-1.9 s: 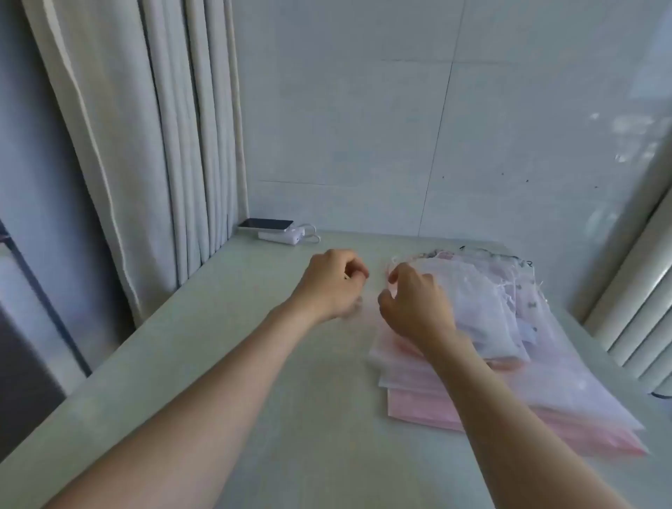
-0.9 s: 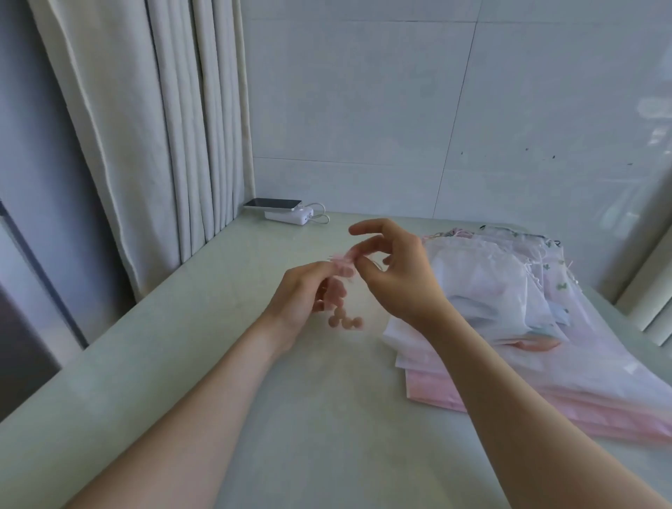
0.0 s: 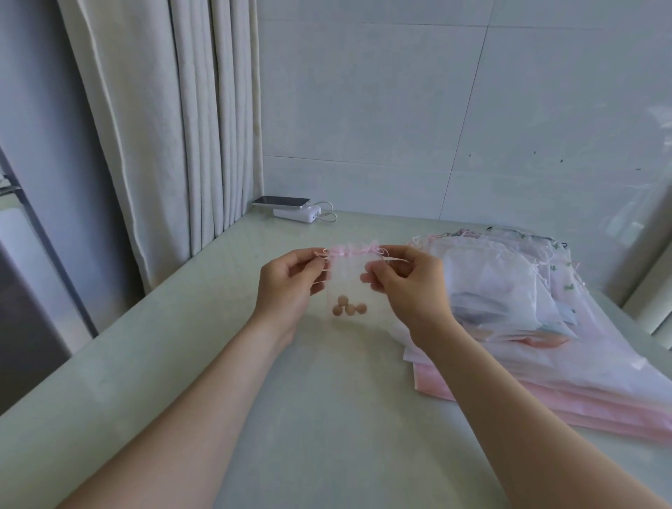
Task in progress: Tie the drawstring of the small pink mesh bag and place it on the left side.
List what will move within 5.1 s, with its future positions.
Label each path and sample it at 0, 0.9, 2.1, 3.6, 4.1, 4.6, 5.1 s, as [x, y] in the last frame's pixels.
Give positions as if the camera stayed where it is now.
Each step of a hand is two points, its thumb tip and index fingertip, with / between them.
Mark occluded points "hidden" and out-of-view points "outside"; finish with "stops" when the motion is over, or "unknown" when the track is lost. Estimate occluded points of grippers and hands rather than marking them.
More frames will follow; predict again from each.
small pink mesh bag with beads: [350, 282] [347, 270] [346, 291] [330, 309] [334, 314] [330, 317] [338, 321]
left hand: [319, 263]/[326, 257] [289, 240]/[294, 237] [320, 258]/[323, 261] [338, 245]/[336, 231] [351, 268]/[353, 268] [335, 265]/[341, 274] [369, 286]/[368, 292]
right hand: [376, 265]/[378, 256] [399, 252]/[403, 239] [355, 258]/[355, 257] [366, 254]/[345, 269] [368, 252]/[353, 260] [368, 275]/[362, 295] [379, 232]/[374, 257]

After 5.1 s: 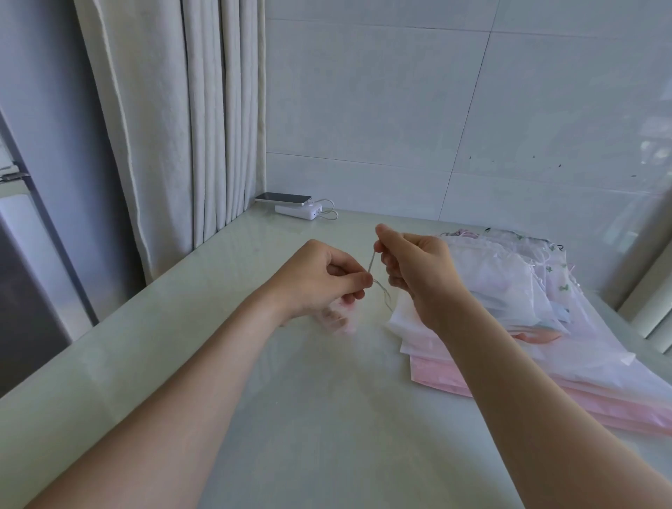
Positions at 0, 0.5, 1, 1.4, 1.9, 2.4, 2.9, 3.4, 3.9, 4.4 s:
small pink mesh bag with beads: [338, 313] [338, 308] [337, 310] [347, 306] [336, 299] [349, 280] [354, 285] [352, 281] [352, 288] [348, 288]
left hand: [369, 279]/[368, 285] [351, 261]/[357, 271] [351, 259]/[353, 268] [351, 275]/[357, 275] [348, 264]/[341, 241] [353, 255]/[349, 254] [356, 258]/[359, 252] [322, 242]/[327, 263] [347, 247]/[351, 273] [333, 250]/[340, 268]
right hand: [379, 227]/[374, 251] [353, 267]/[357, 250] [350, 264]/[350, 256] [365, 269]/[358, 268] [358, 264]/[350, 270] [357, 260]/[354, 259] [362, 263]/[362, 266] [363, 259]/[352, 264] [358, 257]/[351, 266] [375, 254]/[365, 262]

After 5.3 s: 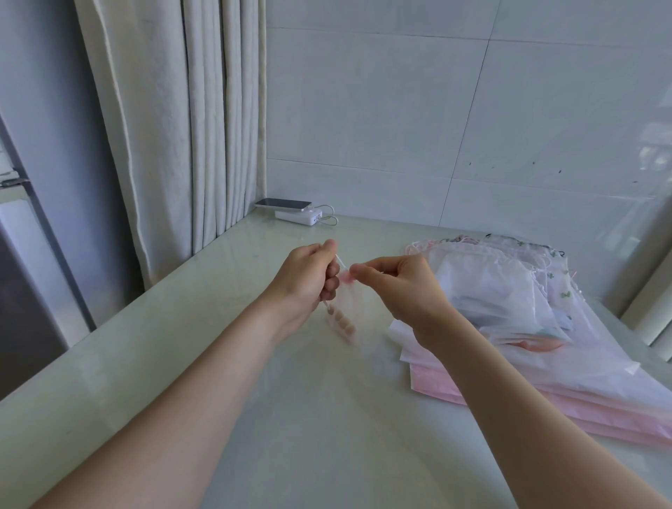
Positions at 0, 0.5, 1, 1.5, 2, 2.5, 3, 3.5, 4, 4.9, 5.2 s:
small pink mesh bag with beads: [342, 309] [335, 314] [339, 318] [339, 318] [334, 317] [341, 319] [340, 316] [344, 313] [344, 314] [347, 307] [356, 299]
left hand: [333, 245]/[332, 269] [335, 244]/[343, 273] [347, 252]/[348, 277] [358, 250]/[351, 271] [360, 267]/[360, 273] [361, 284]/[355, 297] [358, 272]/[359, 283] [349, 270]/[357, 284] [359, 282]/[365, 273] [355, 264]/[353, 255] [360, 260]/[355, 256]
right hand: [355, 266]/[351, 279] [359, 269]/[354, 272] [355, 267]/[347, 275] [362, 264]/[360, 275] [369, 264]/[363, 273] [378, 263]/[371, 253] [376, 257]/[380, 241] [355, 277]/[349, 276] [373, 275]/[352, 273] [370, 274]/[368, 279] [369, 268]/[366, 266]

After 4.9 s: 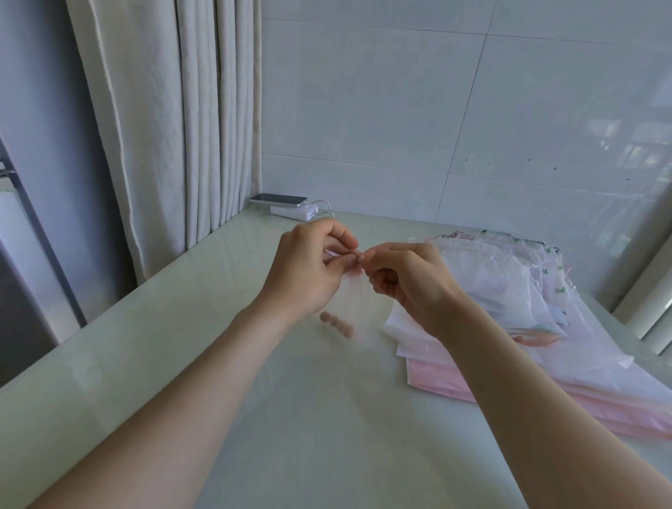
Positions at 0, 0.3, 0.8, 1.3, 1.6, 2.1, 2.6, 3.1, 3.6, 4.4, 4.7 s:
small pink mesh bag with beads: [343, 302] [353, 294] [354, 292] [356, 305] [351, 310] [339, 301] [348, 298] [348, 299] [345, 301] [343, 300] [348, 285]
left hand: [352, 259]/[350, 250] [357, 254]/[352, 251] [355, 253]/[360, 249] [352, 257]/[348, 262] [344, 255]/[339, 275] [331, 230]/[337, 261] [337, 239]/[342, 254] [317, 238]/[317, 237] [342, 233]/[342, 252] [309, 226]/[310, 246] [309, 224]/[320, 239]
right hand: [367, 269]/[365, 274] [366, 262]/[363, 260] [365, 258]/[363, 255] [362, 270]/[355, 272] [355, 268]/[353, 275] [358, 262]/[356, 274] [362, 260]/[358, 268] [362, 258]/[360, 265] [356, 259]/[354, 268] [373, 268]/[371, 275] [381, 258]/[375, 261]

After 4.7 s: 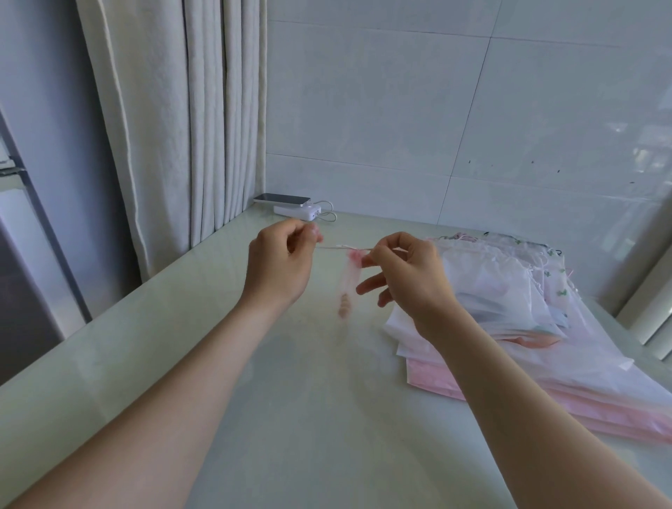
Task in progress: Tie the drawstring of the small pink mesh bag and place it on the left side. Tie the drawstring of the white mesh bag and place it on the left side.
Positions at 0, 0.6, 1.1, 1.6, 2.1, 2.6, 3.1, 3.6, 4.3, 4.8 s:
small pink mesh bag with beads: [349, 284] [332, 274] [281, 251] [249, 256] stops
white mesh drawstring bag: [483, 287] [483, 287] [483, 287] [483, 287] [483, 287] [486, 288] [362, 247] [353, 270] [351, 261] [352, 264]
left hand: [311, 224]/[322, 239] [334, 238]/[325, 267] [274, 263]/[262, 240] [267, 280]/[277, 261] [323, 282]/[329, 286] [342, 295]/[353, 299] [327, 266]/[301, 215] [313, 266]/[312, 260] [315, 254]/[304, 266] [301, 236]/[297, 270]
right hand: [382, 258]/[376, 261] [374, 248]/[377, 234] [327, 266]/[327, 249] [326, 282]/[318, 265] [373, 289]/[366, 278] [436, 298]/[438, 284] [415, 272]/[395, 244] [390, 278]/[389, 235] [392, 270]/[372, 264] [403, 259]/[393, 245]

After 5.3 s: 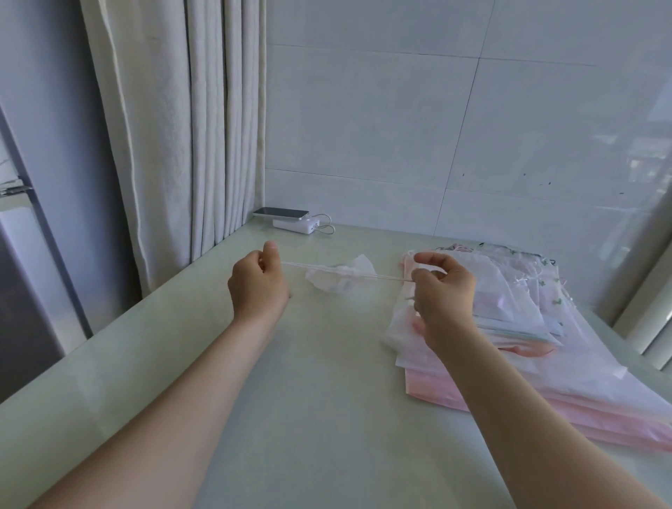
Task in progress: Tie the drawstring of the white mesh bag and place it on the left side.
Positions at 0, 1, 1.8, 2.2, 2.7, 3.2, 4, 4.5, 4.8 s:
white mesh drawstring bag: [341, 276] [350, 279] [348, 283] [342, 291] [349, 302] [350, 293] [353, 301] [345, 304] [340, 306]
left hand: [266, 242]/[271, 277] [318, 232]/[325, 238] [312, 240]/[323, 252] [323, 243]/[331, 256] [360, 261]/[366, 275] [337, 291]/[342, 302] [353, 316]/[359, 332] [351, 288]/[356, 309] [349, 286]/[354, 300]
right hand: [424, 278]/[415, 259] [386, 306]/[371, 306] [387, 275]/[375, 259] [367, 285]/[345, 277] [346, 283]/[345, 293] [389, 269]/[402, 245] [402, 238]/[377, 245] [365, 288]/[352, 269] [344, 291]/[343, 278]

